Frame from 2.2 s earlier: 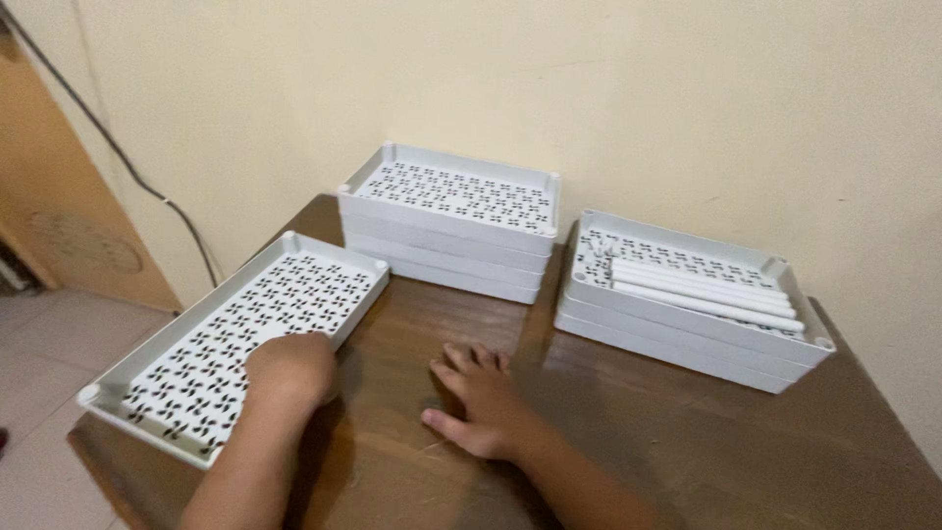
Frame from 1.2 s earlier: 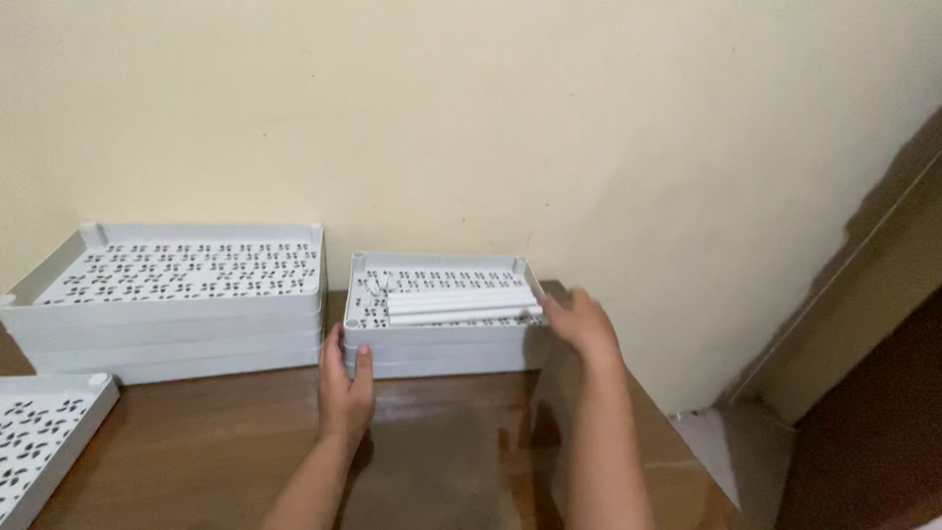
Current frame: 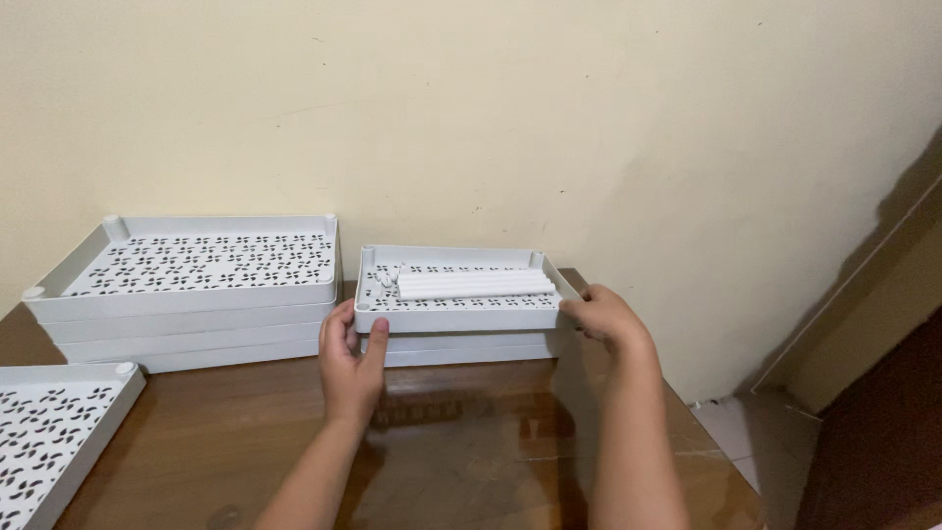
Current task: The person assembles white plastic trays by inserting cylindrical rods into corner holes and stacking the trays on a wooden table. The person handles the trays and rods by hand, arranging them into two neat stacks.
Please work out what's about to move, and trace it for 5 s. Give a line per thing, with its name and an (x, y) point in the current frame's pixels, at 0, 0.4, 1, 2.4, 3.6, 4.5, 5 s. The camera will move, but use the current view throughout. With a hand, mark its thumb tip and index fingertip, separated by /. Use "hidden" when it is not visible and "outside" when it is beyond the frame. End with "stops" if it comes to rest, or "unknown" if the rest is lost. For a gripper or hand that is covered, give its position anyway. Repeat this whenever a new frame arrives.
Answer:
white perforated tray with rods and small caps: (459, 290) (450, 265) (401, 284) (327, 392) (225, 488) (179, 478) (182, 474)
left hand: (382, 320)/(362, 303) (319, 287)/(309, 291) (241, 272)/(232, 274) (227, 298)/(208, 249) (143, 486)/(120, 424) (45, 518)/(49, 498) (33, 472)/(47, 417)
right hand: (563, 305)/(574, 310) (568, 288)/(585, 282) (491, 307)/(535, 262) (404, 404)/(424, 349) (321, 529)/(294, 458) outside/(252, 414) (245, 528)/(263, 409)

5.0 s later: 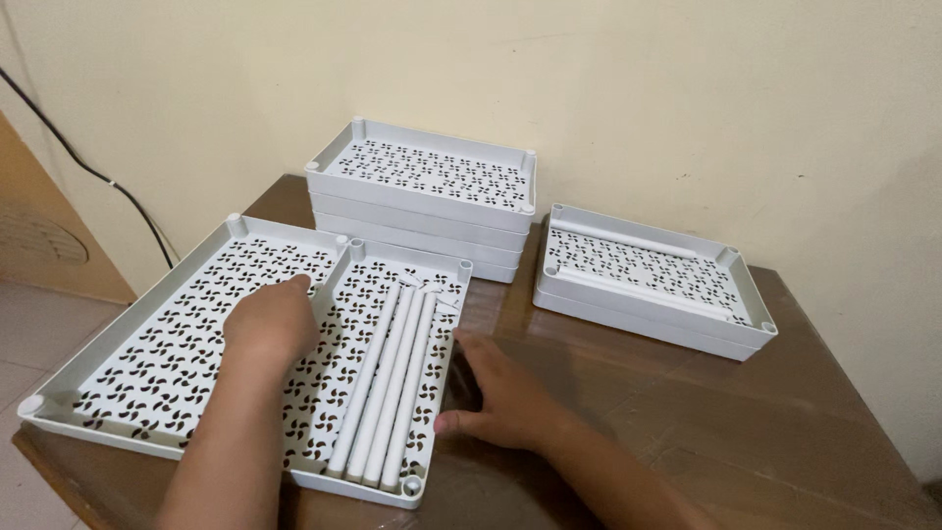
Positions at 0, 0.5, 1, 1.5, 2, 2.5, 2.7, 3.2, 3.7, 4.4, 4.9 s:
white perforated tray with rods and small caps: (375, 365) (373, 364) (398, 341) stops
white perforated tray with rods: (651, 275) (651, 275) (651, 275) (651, 275) (664, 275) (661, 276) (656, 281) (649, 298) (639, 307) (632, 349) (630, 393)
left hand: (294, 327)/(305, 288) (292, 336)/(305, 305) (434, 332)/(421, 291) (613, 376)/(556, 327) (589, 310)/(544, 278) (593, 294)/(553, 277) (579, 286)/(554, 279) (534, 290)/(519, 284) (514, 289)/(502, 284) (517, 284)/(509, 278) (529, 283)/(526, 272)
right hand: (435, 434)/(455, 334) (434, 430)/(451, 336) (524, 324)/(528, 296) (772, 340)/(793, 325) (778, 336)/(777, 322) (773, 339)/(774, 322) (775, 345)/(777, 325) (793, 337)/(810, 328) (783, 330)/(792, 322) (739, 357)/(745, 345) (703, 395)/(697, 395)

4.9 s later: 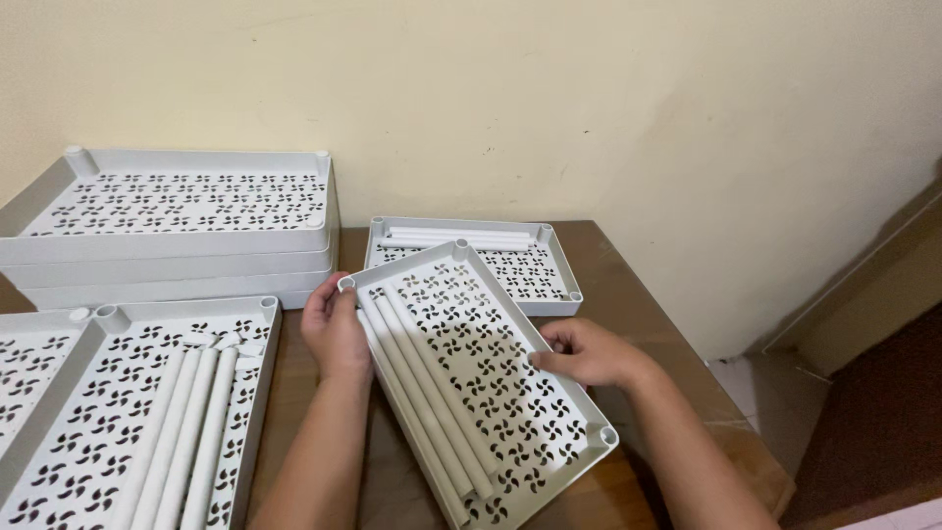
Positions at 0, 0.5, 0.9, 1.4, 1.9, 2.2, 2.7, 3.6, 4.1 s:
white perforated tray with rods: (471, 377) (474, 387) (452, 405) (414, 423) (392, 428) (385, 443) (364, 448) (345, 448) (347, 444)
left hand: (348, 288)/(344, 276) (366, 291)/(359, 270) (391, 309)/(341, 269) (352, 333)/(332, 314) (363, 377)/(341, 326) (360, 434)/(335, 366) (257, 463)/(273, 386) (290, 444)/(280, 404) (314, 437)/(284, 383)
right hand: (534, 360)/(531, 359) (528, 361)/(513, 299) (515, 395)/(503, 315) (496, 425)/(479, 339) (463, 403)/(443, 329) (459, 407)/(439, 340) (443, 403)/(430, 371) (421, 439)/(396, 407) (417, 465)/(399, 423)

